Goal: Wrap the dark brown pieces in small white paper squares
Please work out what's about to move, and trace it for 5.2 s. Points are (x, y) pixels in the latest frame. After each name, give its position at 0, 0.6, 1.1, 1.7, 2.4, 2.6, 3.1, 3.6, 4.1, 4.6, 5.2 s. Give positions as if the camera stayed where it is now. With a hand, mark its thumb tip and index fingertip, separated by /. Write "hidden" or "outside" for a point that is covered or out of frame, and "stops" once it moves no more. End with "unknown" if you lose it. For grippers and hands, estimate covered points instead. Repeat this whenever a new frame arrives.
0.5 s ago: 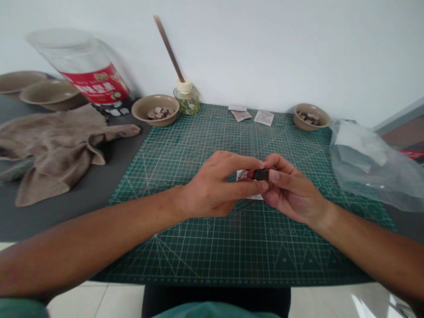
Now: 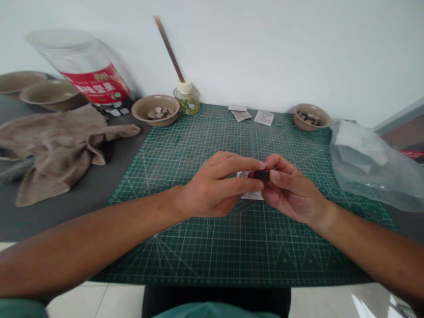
small dark brown piece: (262, 176) (261, 179) (250, 184) (244, 186) (244, 178) (242, 186) (249, 182) (245, 184) (248, 171) (253, 176) (252, 183)
left hand: (244, 185)/(261, 190) (238, 186)/(245, 172) (237, 193)/(240, 175) stops
right hand: (270, 174)/(267, 168) (252, 181)/(256, 182) (259, 187)/(253, 185) (249, 193)/(244, 193) (249, 186)/(248, 187) (250, 191)/(244, 188) (253, 188)/(250, 190) (251, 186)/(249, 187) (254, 177)/(253, 178) (257, 181)/(256, 185) (257, 188)/(256, 193)

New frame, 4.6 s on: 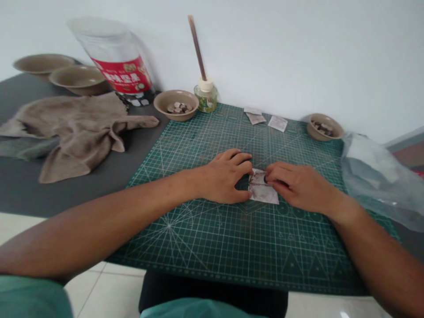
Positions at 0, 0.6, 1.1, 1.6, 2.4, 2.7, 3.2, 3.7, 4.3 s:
small dark brown piece: (266, 178) (264, 185) (262, 174) (265, 192) (262, 189) (257, 182) (255, 181) (264, 176) (258, 181)
right hand: (270, 184)/(268, 187) (270, 190)/(268, 195) (267, 182)/(265, 183) (268, 192)/(268, 196) (265, 191)/(266, 194) (260, 188)/(259, 190) (261, 186)/(260, 188) (266, 185)/(266, 188) (266, 186)/(264, 189)

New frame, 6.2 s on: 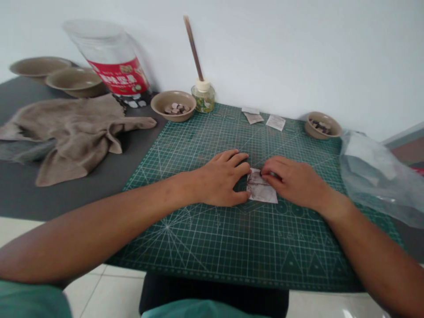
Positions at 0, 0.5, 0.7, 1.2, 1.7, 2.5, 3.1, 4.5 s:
small dark brown piece: (262, 173) (267, 190) (260, 175) (267, 184) (256, 191) (255, 187) (268, 188) (268, 173)
right hand: (268, 181)/(267, 182) (269, 193)/(271, 196) (266, 181)/(266, 181) (267, 190)/(269, 194) (263, 191)/(262, 195) (263, 191)/(262, 194) (268, 192)/(270, 196) (270, 181)/(271, 184)

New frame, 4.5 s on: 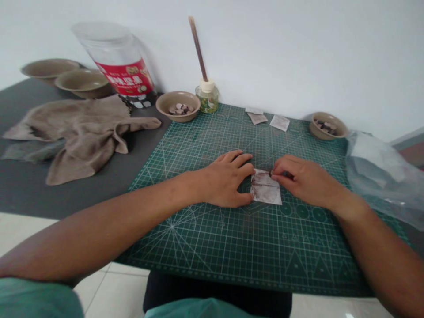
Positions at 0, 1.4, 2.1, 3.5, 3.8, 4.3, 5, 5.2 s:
small dark brown piece: (272, 173) (261, 184) (271, 195) (266, 172) (263, 176) (269, 191) (275, 182) (267, 176)
right hand: (275, 182)/(276, 184) (269, 187)/(268, 190) (274, 198)/(273, 202) (269, 182)/(270, 182) (268, 184)/(269, 187) (271, 194)/(273, 196) (273, 189)/(275, 192) (274, 182)/(273, 184)

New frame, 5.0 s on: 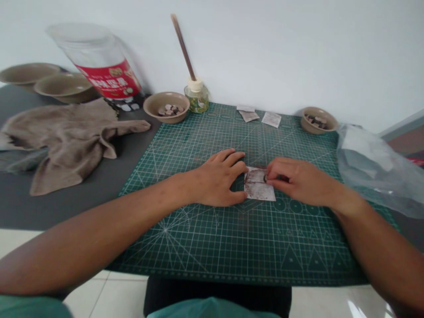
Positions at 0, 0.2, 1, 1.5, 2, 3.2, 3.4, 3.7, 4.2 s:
small dark brown piece: (266, 178) (259, 172) (266, 170) (261, 195) (260, 167) (269, 184) (259, 173) (254, 181) (265, 169)
right hand: (265, 185)/(267, 188) (265, 178)/(265, 180) (268, 180)/(270, 183) (264, 193)/(266, 195) (266, 175)/(266, 177) (269, 188)/(272, 191) (265, 179)/(265, 180) (263, 183)/(263, 185) (266, 177)/(268, 179)

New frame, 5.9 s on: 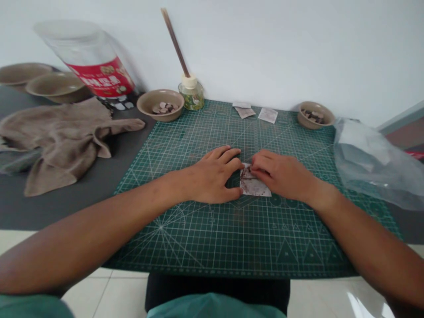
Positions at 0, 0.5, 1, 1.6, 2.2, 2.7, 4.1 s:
small dark brown piece: (251, 168) (261, 182) (252, 173) (258, 191) (263, 170) (250, 185) (250, 177)
right hand: (259, 175)/(257, 176) (261, 185)/(263, 188) (261, 177)/(260, 179) (261, 189)/(262, 191) (262, 179)/(264, 181) (259, 183)/(258, 186) (258, 179)/(258, 181)

